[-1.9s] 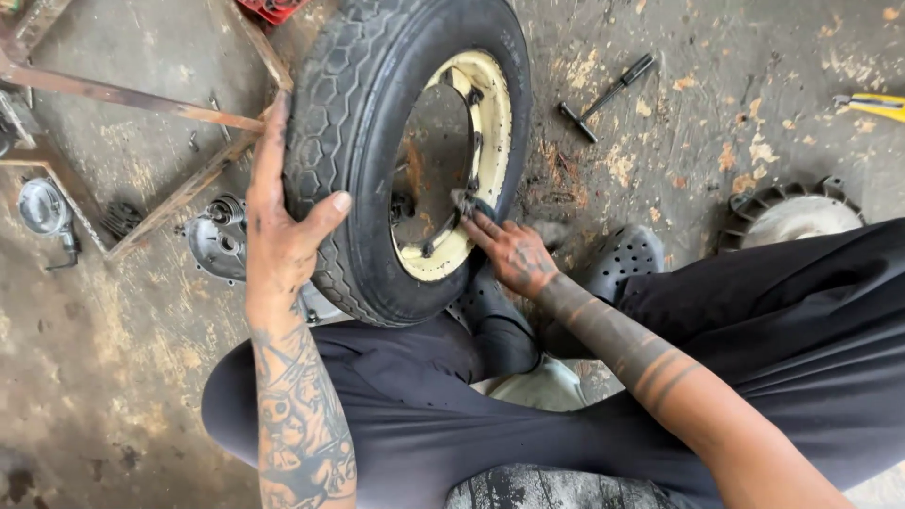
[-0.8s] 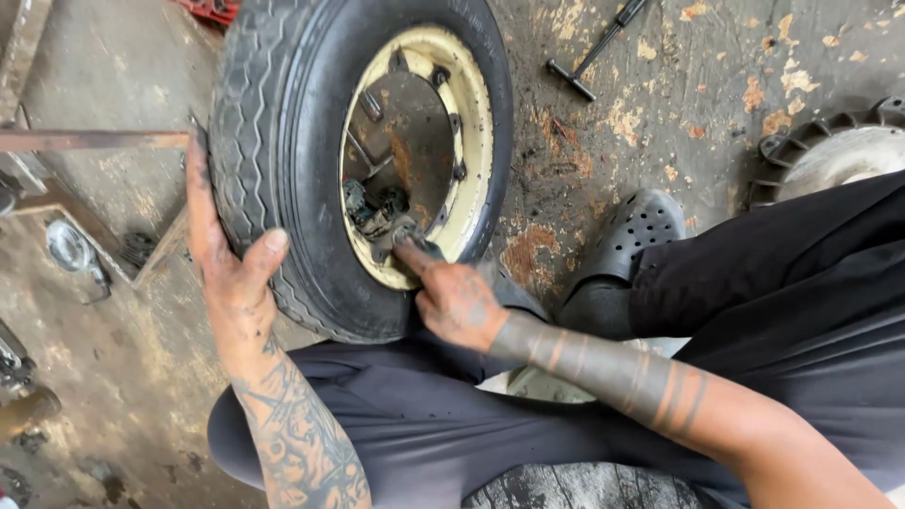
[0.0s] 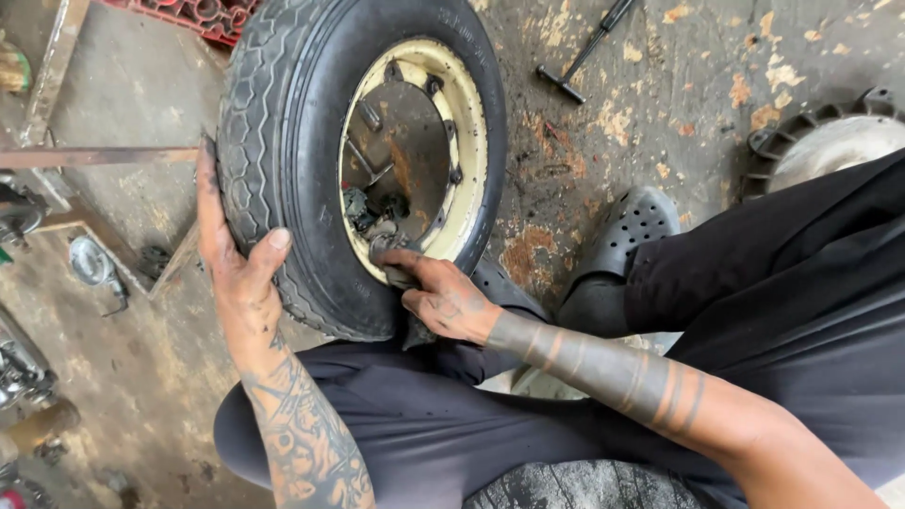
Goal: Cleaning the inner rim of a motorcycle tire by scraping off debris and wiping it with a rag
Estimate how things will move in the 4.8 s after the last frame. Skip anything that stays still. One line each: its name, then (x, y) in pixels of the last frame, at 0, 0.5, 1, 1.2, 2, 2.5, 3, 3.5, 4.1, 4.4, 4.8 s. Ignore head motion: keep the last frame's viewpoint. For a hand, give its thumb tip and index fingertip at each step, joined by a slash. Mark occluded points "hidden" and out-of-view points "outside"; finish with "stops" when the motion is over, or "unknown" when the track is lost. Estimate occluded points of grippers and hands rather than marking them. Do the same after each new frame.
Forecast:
black tire with cream rim: (365, 158) (367, 160) (378, 153) (381, 152) (371, 146) (379, 147) (380, 166) (397, 208) (603, 146) (641, 135) (648, 140)
dirty dark green rag: (394, 257) (398, 249) (416, 243) (414, 242) (365, 196) (388, 101) (430, 103) (424, 162) hidden hidden hidden
left hand: (298, 235)/(208, 149) (293, 232)/(210, 151) (287, 232)/(211, 146) (294, 234)/(218, 149) (260, 245)/(211, 161) (272, 243)/(219, 156) (273, 255)/(219, 184) (354, 263)/(255, 190) (210, 349)/(164, 256) (236, 314)/(235, 259) (456, 198)/(437, 170)
right hand: (418, 291)/(374, 249) (418, 295)/(386, 254) (443, 284)/(412, 253) (430, 292)/(406, 252) (381, 253)/(348, 209) (400, 140)/(376, 83) (426, 147)/(409, 92) (436, 111)/(406, 110) (801, 5)/outside outside outside/(899, 10)

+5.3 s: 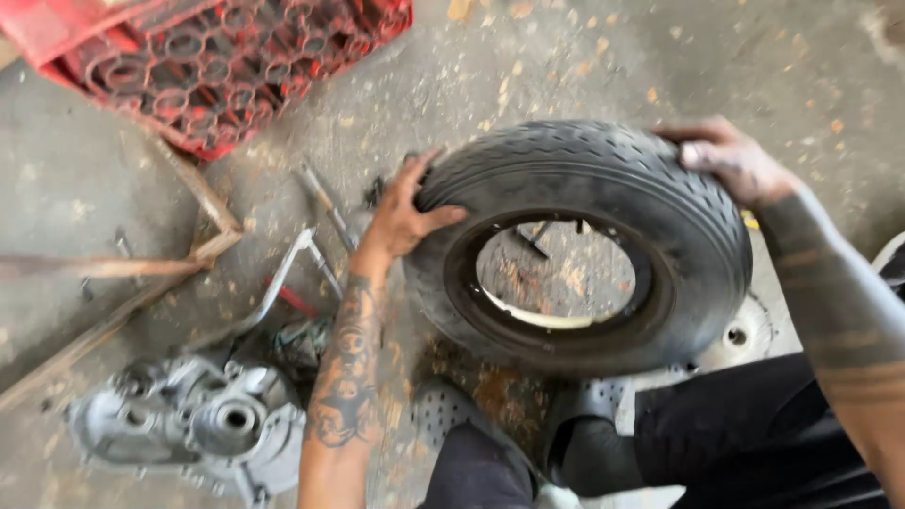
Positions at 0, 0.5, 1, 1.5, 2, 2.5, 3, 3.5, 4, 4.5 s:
black tire with cream rim: (577, 247) (509, 303) (498, 311) (470, 298) (485, 283) (498, 278) (501, 286) stops
dirty dark green rag: hidden (563, 185) (813, 305) (702, 249) (687, 239) stops
yellow utility knife: (749, 221) (749, 221) (749, 221) (749, 221) (754, 188) (634, 272) (600, 275) (588, 303) (602, 279) (597, 325)
left hand: (467, 219)/(444, 147) (428, 412)/(385, 282) (462, 368)/(391, 334) (404, 357)/(363, 324) (455, 375)/(376, 308) (481, 344)/(399, 283) (472, 344)/(399, 281) (469, 344)/(397, 277) (464, 343)/(399, 275) (471, 345)/(403, 277)
right hand: (686, 161)/(644, 138) (491, 144)/(494, 114) (741, 187)/(729, 173) (662, 244)/(656, 235) (769, 204)/(772, 196) (641, 286)/(620, 261) (589, 281)/(594, 265) (582, 312)/(579, 294) (590, 283)/(594, 272) (587, 334)/(589, 316)

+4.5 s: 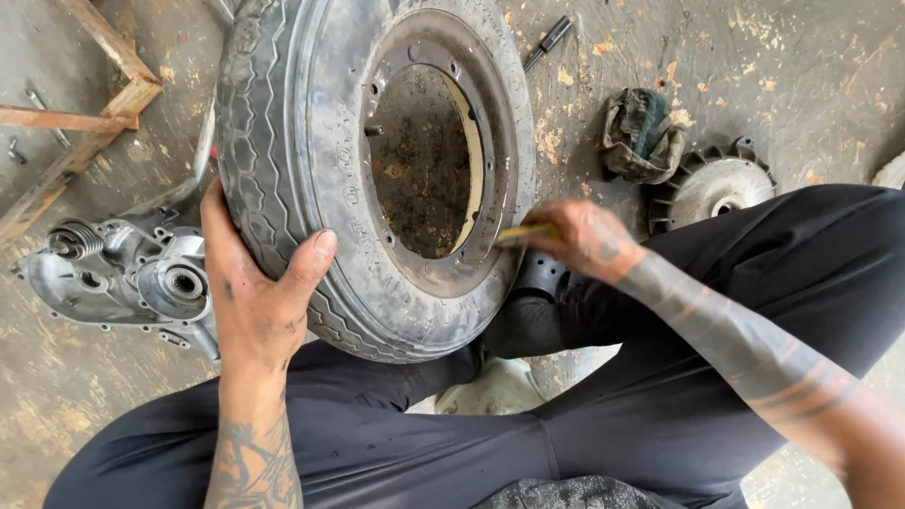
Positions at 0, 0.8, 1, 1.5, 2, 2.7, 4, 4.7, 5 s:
black tire with cream rim: (378, 170) (383, 167) (386, 165) (384, 155) (350, 177) (362, 178) (368, 191) (362, 195) (359, 195)
yellow utility knife: (527, 232) (519, 255) (533, 244) (512, 263) (525, 160) (499, 152) (500, 186) (484, 222) (475, 212)
left hand: (325, 244)/(242, 163) (330, 244)/(245, 170) (331, 247)/(247, 167) (351, 234)/(247, 166) (343, 273)/(231, 170) (366, 235)/(232, 121) (368, 231)/(227, 107) (366, 235)/(220, 110) (363, 234)/(216, 108)
right hand: (525, 244)/(530, 226) (518, 261)/(523, 250) (525, 250)/(534, 244) (504, 266)/(503, 260) (561, 160)/(545, 139) (551, 139)/(530, 128) (539, 174)/(521, 158) (522, 214)/(504, 197) (524, 195)/(501, 195)

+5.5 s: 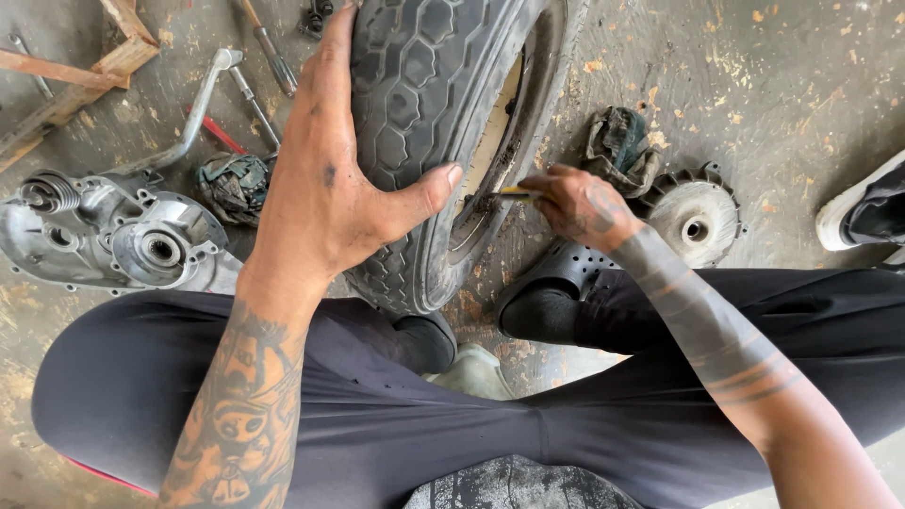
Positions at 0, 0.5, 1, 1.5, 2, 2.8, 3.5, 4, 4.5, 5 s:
yellow utility knife: (518, 194) (534, 166) (525, 174) (530, 168) (527, 192) (523, 187) (517, 188) (516, 184) (517, 181) (517, 204)
right hand: (539, 199)/(522, 185) (550, 168)/(530, 159) (545, 176)/(520, 163) (550, 171)/(533, 158) (540, 200)/(520, 182) (546, 192)/(528, 180) (543, 196)/(522, 181) (542, 188)/(522, 174) (540, 181)/(521, 170) (526, 214)/(514, 199)

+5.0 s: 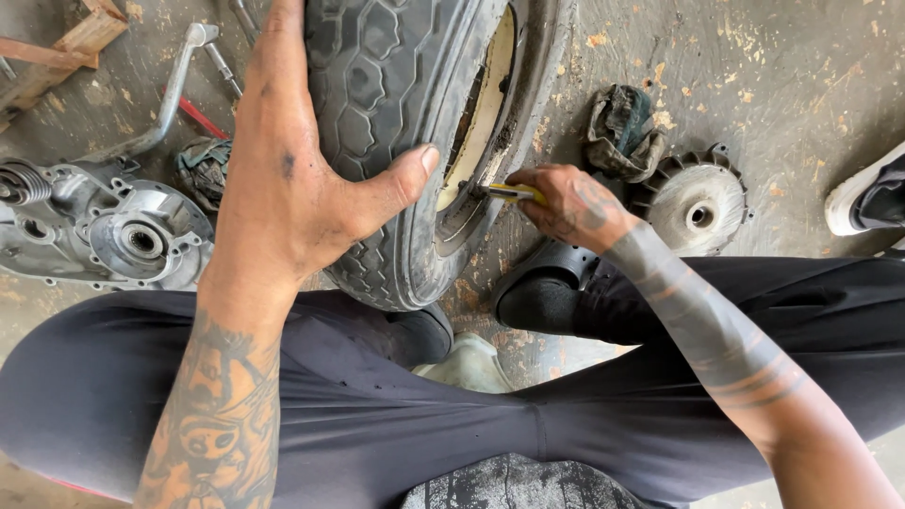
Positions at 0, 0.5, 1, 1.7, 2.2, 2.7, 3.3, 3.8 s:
black tire with cream rim: (436, 127) (434, 132) (440, 127) (443, 127) (445, 125) (449, 119) (456, 111) (457, 109)
yellow utility knife: (513, 192) (526, 177) (526, 186) (528, 190) (512, 225) (520, 211) (527, 194) (514, 206)
right hand: (522, 203)/(510, 186) (536, 185)/(525, 165) (536, 198)/(518, 182) (535, 201)/(521, 184) (522, 238)/(501, 219) (535, 226)/(519, 207) (541, 210)/(524, 188) (526, 222)/(508, 208)

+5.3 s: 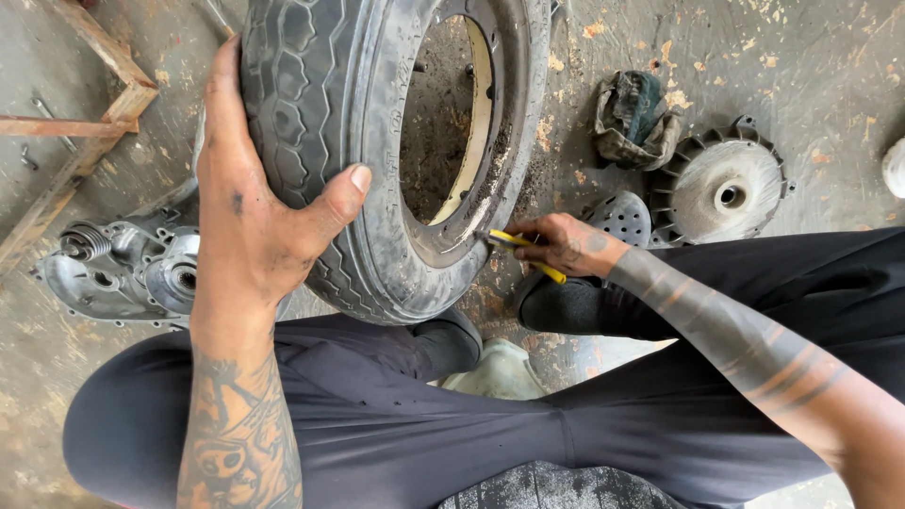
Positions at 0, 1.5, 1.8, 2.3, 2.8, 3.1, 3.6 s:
black tire with cream rim: (396, 137) (391, 143) (392, 145) (384, 148) (380, 151) stops
yellow utility knife: (527, 253) (520, 212) (514, 215) (508, 225) (512, 213) (509, 212) (511, 238)
right hand: (518, 254)/(503, 241) (541, 229)/(514, 199) (521, 226)/(506, 204) (510, 241)/(496, 218) (519, 224)/(504, 201) (515, 224)/(502, 203) (503, 248)/(491, 230)

